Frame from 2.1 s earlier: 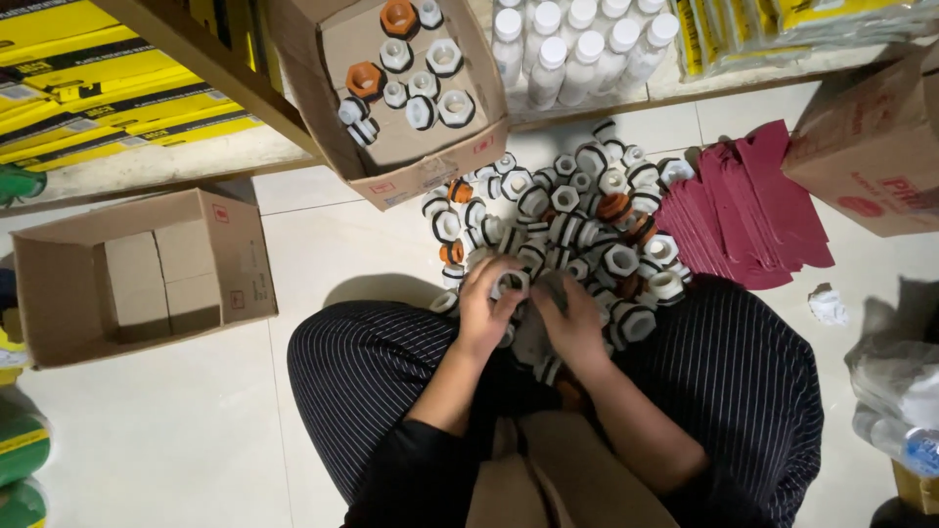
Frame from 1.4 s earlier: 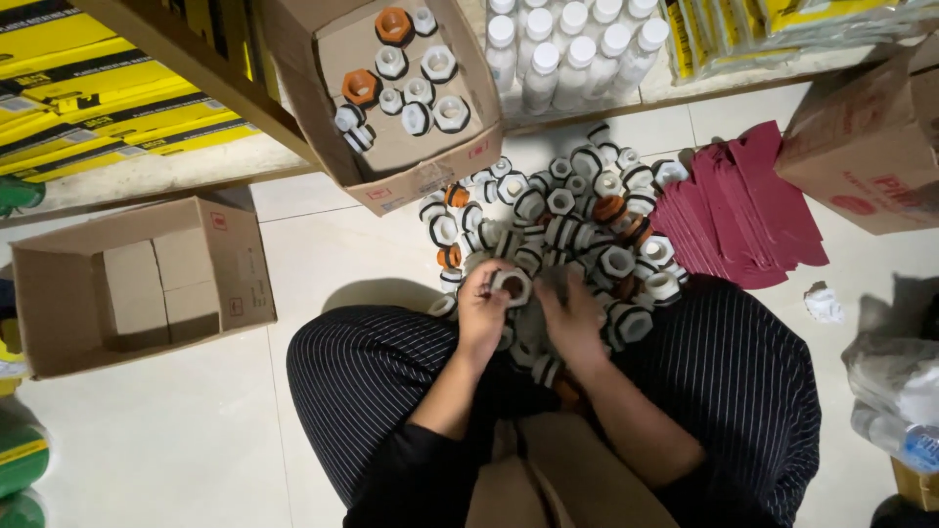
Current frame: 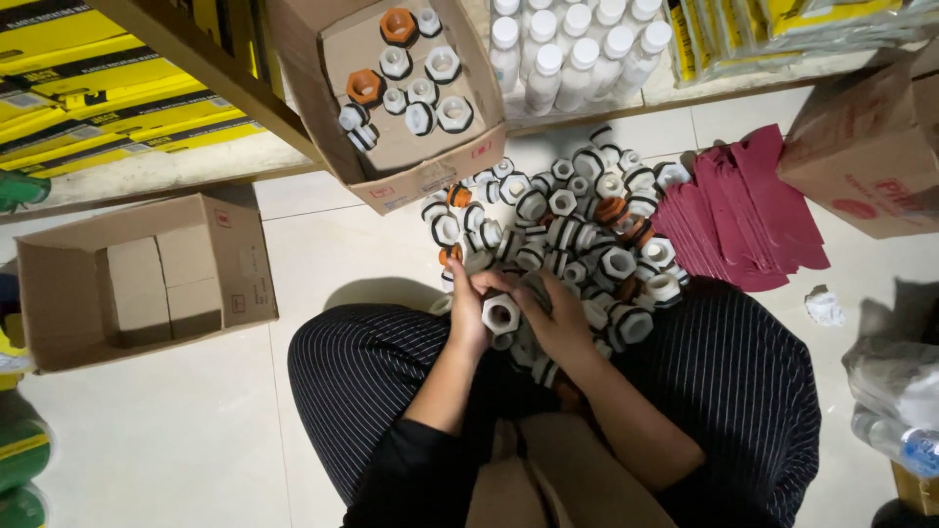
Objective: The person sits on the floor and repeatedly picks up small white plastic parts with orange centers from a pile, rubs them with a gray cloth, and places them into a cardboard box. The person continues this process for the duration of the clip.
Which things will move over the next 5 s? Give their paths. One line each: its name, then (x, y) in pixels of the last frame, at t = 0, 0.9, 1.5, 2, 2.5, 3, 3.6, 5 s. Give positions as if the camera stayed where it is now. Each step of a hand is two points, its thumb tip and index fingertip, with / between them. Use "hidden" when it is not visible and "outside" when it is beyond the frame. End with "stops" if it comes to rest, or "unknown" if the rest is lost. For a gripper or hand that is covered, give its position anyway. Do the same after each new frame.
white plastic fitting with black rings: (500, 312) (514, 274) (509, 275) (516, 270) (500, 271) (498, 276) (503, 287) (505, 283)
left hand: (447, 262)/(507, 286) (514, 271)/(528, 260) (503, 276)/(507, 252) (512, 283)/(508, 252) (495, 276)/(504, 259) (491, 276)/(501, 262) (515, 300)/(518, 276) (518, 298)/(507, 287)
right hand: (515, 280)/(531, 265) (521, 284)/(532, 275) (517, 286)/(547, 258) (516, 292)/(534, 287) (522, 295)/(525, 279) (524, 284)/(533, 279) (523, 291)/(528, 279) (521, 293)/(525, 282)

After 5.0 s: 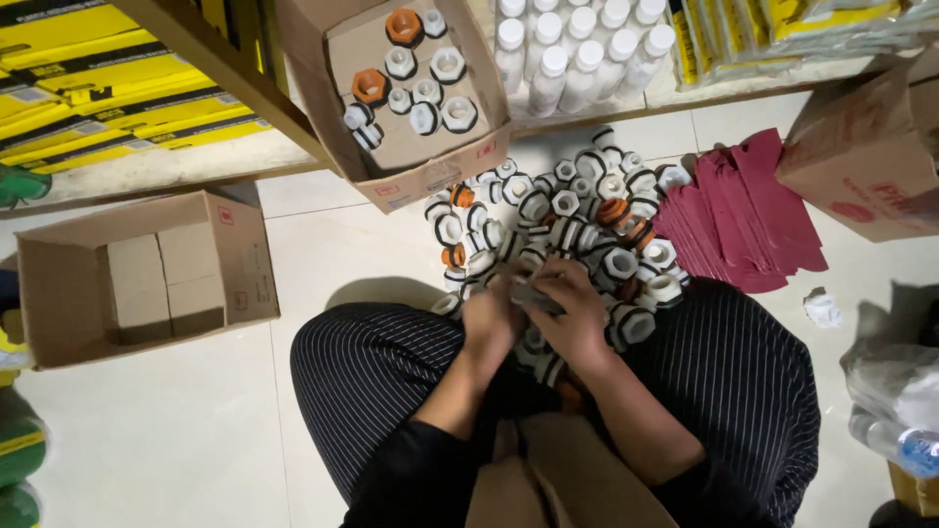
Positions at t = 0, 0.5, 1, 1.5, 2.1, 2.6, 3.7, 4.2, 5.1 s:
gray cloth: (534, 298) (541, 299) (547, 289) (585, 265) (566, 270) (545, 291) (538, 300) (522, 310) (544, 297)
white plastic fitting with black rings: (509, 283) (507, 282) (507, 290) (422, 9) outside stops
white plastic fitting with black rings: hidden hidden hidden hidden (474, 260) (507, 287) (509, 293) (506, 295) (519, 300)
left hand: (523, 298)/(512, 287) (505, 282)/(514, 261) (510, 296)/(510, 278) (490, 215)/(474, 192) (492, 260)/(482, 252) (482, 276)/(502, 289) (487, 282)/(510, 305) (490, 276)/(506, 296) (533, 307)/(521, 312)
right hand: (528, 292)/(532, 282) (534, 294)/(533, 286) (533, 292)/(543, 277) (561, 260)/(575, 243) (563, 259)/(575, 238) (533, 281)/(543, 265) (517, 284)/(534, 310) (504, 302)/(514, 291) (540, 274)/(542, 288)

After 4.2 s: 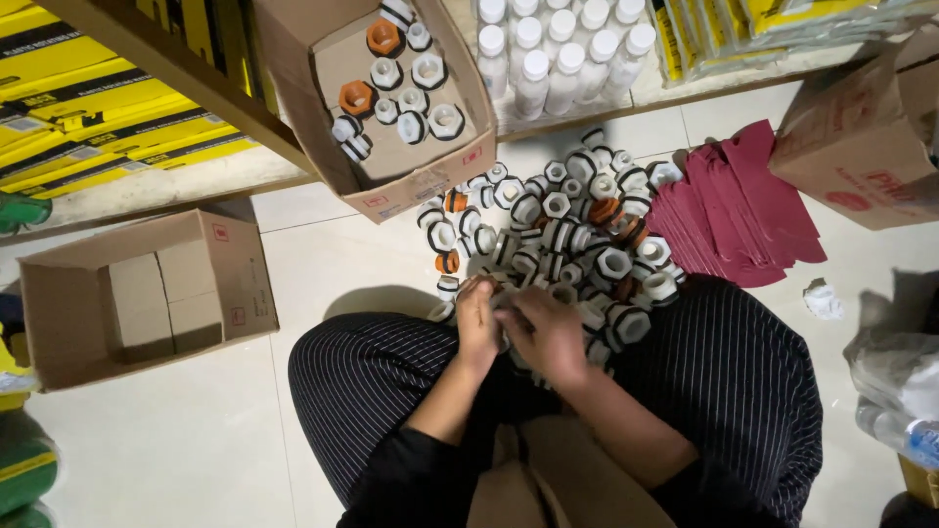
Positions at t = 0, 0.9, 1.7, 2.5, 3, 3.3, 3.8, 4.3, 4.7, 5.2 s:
gray cloth: (514, 315) (537, 301) (529, 318) (524, 323) (539, 325) (537, 317) (538, 324) (541, 323) (543, 315) (567, 298)
white plastic fitting with black rings: (497, 301) (510, 303) (507, 296) (509, 300) (518, 307) (519, 309) (518, 306) (515, 302) (521, 305) (432, 133)
left hand: (480, 282)/(498, 301) (525, 312)/(514, 317) (522, 290)/(521, 305) (514, 290)/(527, 299) (502, 286)/(519, 299) (506, 285)/(513, 309) (519, 284)/(518, 318) (499, 279)/(511, 304) (492, 285)/(501, 308) (388, 152)/(434, 130)
right hand: (496, 308)/(506, 296) (532, 278)/(536, 292) (530, 273)/(529, 283) (519, 270)/(516, 276) (519, 265)/(531, 281) (536, 263)/(529, 275) (535, 268)/(523, 293) (511, 259)/(518, 268) (555, 258)/(554, 269) (587, 256)/(554, 286)

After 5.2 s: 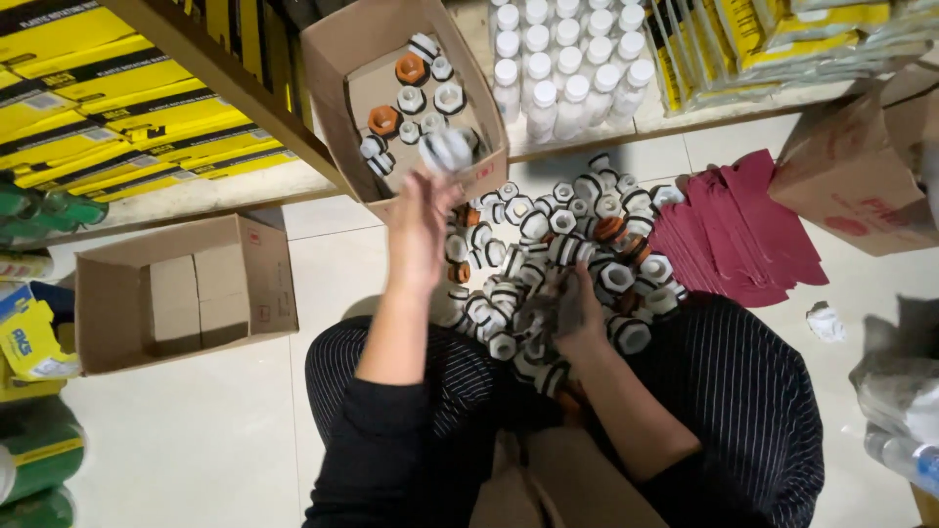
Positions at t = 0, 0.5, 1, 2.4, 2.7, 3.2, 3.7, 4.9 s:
gray cloth: (566, 304) (616, 291) (614, 286) (510, 329) (510, 330) (510, 329) (538, 338) (534, 311)
white plastic fitting with black rings: (445, 150) (377, 90) stops
orange plastic fitting: (571, 400) (575, 398) hidden (498, 297) (494, 296) (495, 299) (516, 320) (494, 306)
left hand: (405, 161)/(445, 144) (598, 403)/(610, 381) (585, 391)/(601, 378) (483, 270)/(509, 272) (478, 273)/(508, 277) (478, 289)/(501, 285) (499, 319)/(518, 300) (468, 270)/(487, 275)
right hand: (585, 264)/(555, 292) (646, 252)/(615, 260) (646, 246)/(616, 257) (503, 302)/(519, 280) (502, 310)/(519, 281) (499, 312)/(518, 288) (526, 282)/(536, 284) (522, 300)/(524, 282)

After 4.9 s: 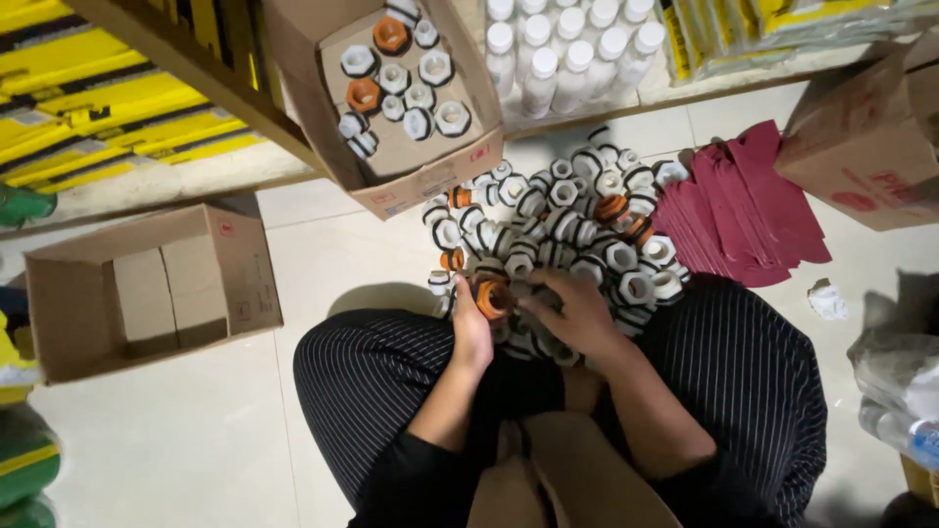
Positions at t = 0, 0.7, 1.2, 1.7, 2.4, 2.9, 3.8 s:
gray cloth: (537, 305) (533, 287) (525, 307) (519, 320) (550, 317) (546, 318) (541, 322)
orange plastic fitting: (493, 299) (517, 316) (490, 302) (500, 283) (529, 283) (522, 294) (517, 302)
left hand: (465, 263)/(484, 266) (504, 287)/(532, 281) (466, 278)/(501, 287) (474, 282)/(502, 266) (522, 294)/(524, 264) (526, 303)/(525, 294) (494, 282)/(511, 281)
right hand: (525, 294)/(525, 274) (525, 280)/(533, 269) (516, 294)/(529, 278) (510, 303)/(523, 299) (559, 259)/(554, 301) (555, 267)/(532, 288) (533, 274)/(519, 290)

